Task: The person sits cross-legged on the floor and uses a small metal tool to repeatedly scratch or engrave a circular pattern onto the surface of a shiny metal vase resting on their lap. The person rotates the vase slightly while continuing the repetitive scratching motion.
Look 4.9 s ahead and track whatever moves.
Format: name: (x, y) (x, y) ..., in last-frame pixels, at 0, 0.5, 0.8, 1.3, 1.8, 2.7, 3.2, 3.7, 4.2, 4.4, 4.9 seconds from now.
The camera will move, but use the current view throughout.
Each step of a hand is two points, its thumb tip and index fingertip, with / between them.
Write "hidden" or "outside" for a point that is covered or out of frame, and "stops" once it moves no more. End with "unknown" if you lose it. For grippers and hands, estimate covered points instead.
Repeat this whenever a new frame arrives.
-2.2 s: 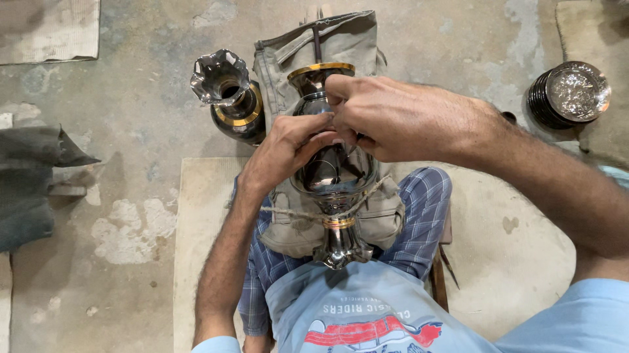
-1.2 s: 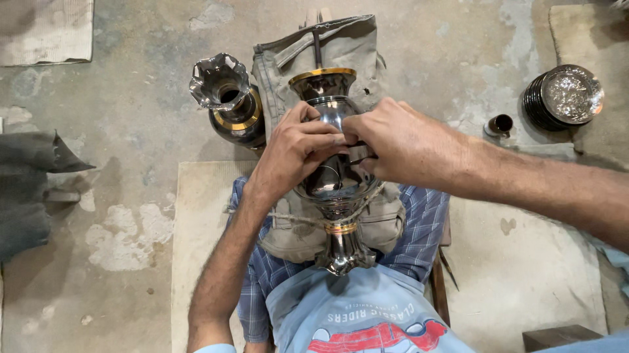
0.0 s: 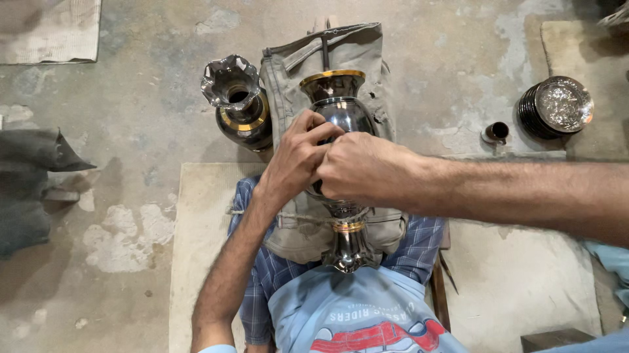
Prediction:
dark shiny metal vase with gold bands: (341, 167) (345, 168) (342, 167) (334, 165) (328, 162) (331, 169) stops
black metal divider compass: hidden hidden hidden (352, 131) (387, 127) (395, 142) (416, 115) (363, 126) (363, 117) stops
left hand: (337, 159)/(342, 142) (335, 152)/(335, 138) (315, 136)/(309, 114) (322, 136)/(327, 101) (286, 131)/(290, 111) (291, 152)/(294, 124) (287, 141)/(286, 127) (336, 143)/(342, 121) stops
right hand: (353, 176)/(357, 176) (327, 148)/(327, 139) (333, 123)/(338, 110) (367, 125)/(372, 122) (396, 97)/(376, 86) (404, 122)/(382, 110) (421, 112)/(408, 105) (369, 127)/(355, 120) (359, 125)/(346, 115) stops

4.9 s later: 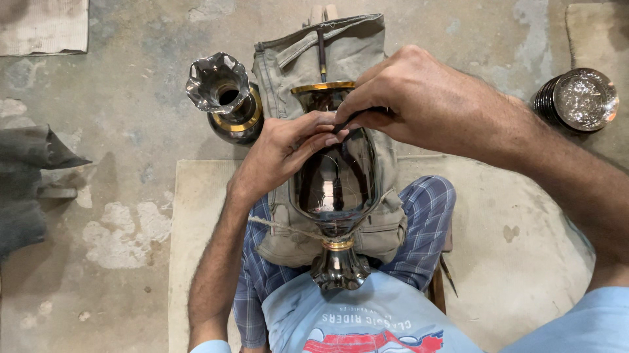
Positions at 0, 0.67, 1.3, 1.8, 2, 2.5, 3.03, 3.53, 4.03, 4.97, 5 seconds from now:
black metal divider compass: (360, 117) (349, 120) (338, 125) (340, 135) (339, 140) (339, 146) (356, 137) (359, 123) (360, 95) (360, 101) (360, 103)
left hand: (332, 141)/(341, 114) (333, 141)/(339, 116) (312, 127)/(317, 105) (326, 128)/(333, 109) (334, 132)/(327, 124) (337, 134)/(333, 125) (343, 132)/(344, 115) (341, 129)/(344, 109) (340, 126)/(345, 99) stops
right hand: (356, 127)/(344, 115) (356, 126)/(343, 117) (347, 125)/(327, 118) (353, 129)/(334, 128) (354, 126)/(335, 132) (352, 130)/(336, 134) (359, 142)/(366, 138) (354, 121)/(350, 121) (353, 112)/(348, 80) (325, 75)/(309, 26) (307, 73)/(292, 21)

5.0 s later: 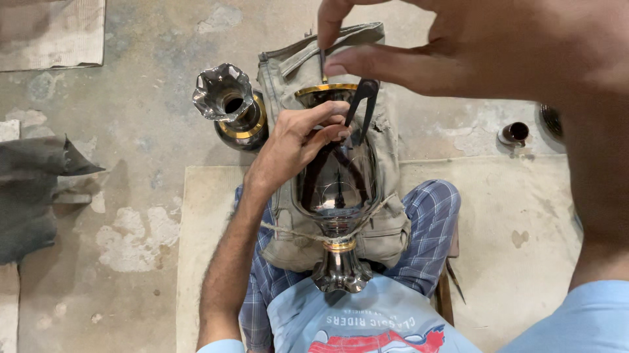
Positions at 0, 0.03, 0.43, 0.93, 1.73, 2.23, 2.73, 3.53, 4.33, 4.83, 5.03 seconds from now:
dark shiny metal vase with gold bands: (336, 175) (335, 175) (336, 176) (342, 175) (349, 178) (343, 176) (343, 177) (339, 175) stops
black metal divider compass: (362, 108) (362, 109) hidden hidden (353, 127) (363, 122) (365, 121) (382, 138) (422, 94) (398, 142) (391, 143)
left hand: (342, 133)/(345, 106) (341, 133)/(345, 107) (318, 104)/(315, 95) (342, 89)/(330, 97) (342, 97)/(341, 92) (341, 90)/(331, 100) (341, 90)/(327, 101) (336, 87)/(325, 100) (288, 136)/(280, 115) (280, 152)/(291, 126) (285, 149)/(294, 130)
right hand: (320, 85)/(305, 38) (303, 83)/(288, 34) (342, 125)/(348, 114) (365, 159)/(371, 154) (344, 118)/(350, 122) (380, 103)/(384, 102) (371, 136)/(364, 115) (373, 132)/(390, 140) (417, 82)/(405, 71) (406, 127)/(391, 108) (395, 135)/(385, 118)

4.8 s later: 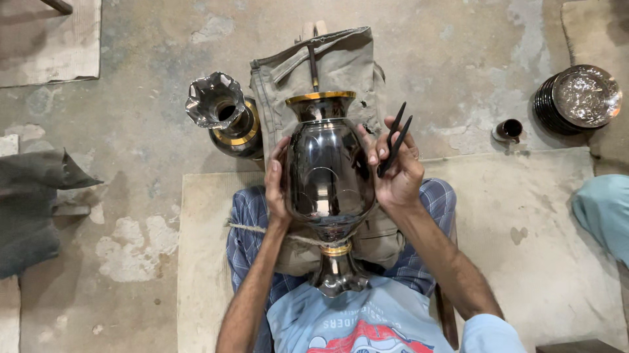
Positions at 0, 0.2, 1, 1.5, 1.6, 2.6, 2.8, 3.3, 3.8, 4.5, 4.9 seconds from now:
dark shiny metal vase with gold bands: (329, 177) (333, 177) (336, 177) (339, 178) stops
black metal divider compass: (393, 142) (386, 143) (352, 143) (338, 142) (339, 141) (335, 136) (333, 150) (332, 154) (330, 150) hidden hidden
left hand: (277, 157)/(287, 131) (281, 154)/(291, 134) (325, 153)/(329, 127) (332, 153)/(337, 127) (332, 153)/(338, 127) (331, 153)/(336, 129) (315, 147)/(320, 125) (335, 145)/(335, 131) (333, 145)/(332, 134) (328, 148)/(329, 132) (328, 148)/(331, 132)
right hand: (400, 127)/(384, 109) (389, 135)/(379, 119) (372, 143)/(354, 138) (346, 142)/(331, 131) (346, 142)/(331, 131) (345, 144)/(335, 130) (354, 142)/(336, 136) (350, 136)/(323, 140) (348, 135)/(335, 137) (342, 146)/(307, 149) (346, 149)/(319, 148)

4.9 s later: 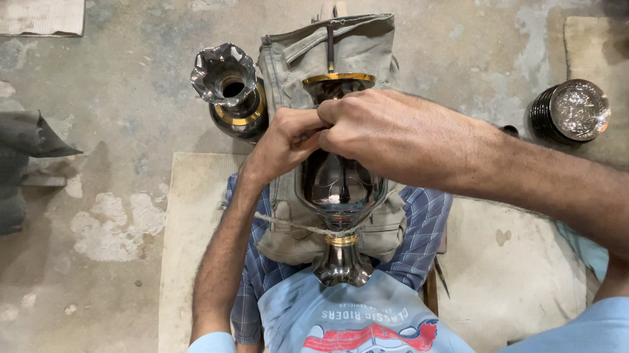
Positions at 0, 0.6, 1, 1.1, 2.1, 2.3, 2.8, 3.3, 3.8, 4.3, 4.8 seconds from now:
black metal divider compass: hidden (357, 143) (361, 133) (362, 131) hidden hidden hidden (358, 118) (363, 120) (368, 123) (376, 138)
left hand: (330, 138)/(335, 122) (344, 137)/(346, 116) (343, 134)/(347, 108) (343, 134)/(347, 108) (331, 83)/(322, 60) (358, 84)/(341, 80) (365, 87)/(345, 90) (358, 87)/(351, 76) (352, 86)/(347, 70) (360, 80)/(342, 81) (353, 79)/(337, 84)
right hand: (355, 141)/(326, 138) (367, 135)/(365, 136) (361, 127)/(371, 124) (366, 125)/(373, 124) (358, 125)/(355, 125) (368, 151)/(371, 150) (340, 148)/(340, 137) (348, 107)/(354, 115) (368, 114)/(364, 107) (374, 131)/(376, 119) (364, 127)/(387, 142)

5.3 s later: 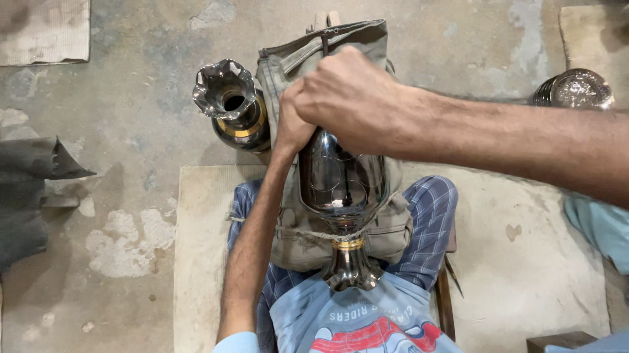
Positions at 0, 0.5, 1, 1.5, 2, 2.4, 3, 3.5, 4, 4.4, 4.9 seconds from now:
black metal divider compass: (402, 127) (425, 113) (407, 137) (423, 120) (359, 134) (353, 134) (352, 135) (352, 131) (354, 141) hidden hidden
left hand: (337, 88)/(337, 76) (296, 135)/(288, 114) (280, 148)/(292, 127) (290, 134)/(291, 124) (347, 148)/(352, 124) (344, 148)/(348, 127) (343, 149)/(347, 125) (341, 146)/(346, 123) (313, 128)/(317, 109) (324, 135)/(329, 118) (335, 145)/(339, 125)
right hand: (348, 103)/(341, 103) (428, 87)/(414, 76) (416, 113)/(402, 97) (420, 132)/(407, 108) (375, 134)/(361, 124) (371, 132)/(356, 123) (368, 132)/(352, 123) (363, 130)/(349, 120) (359, 150)/(346, 141) (358, 140)/(339, 141) (365, 155)/(350, 150)

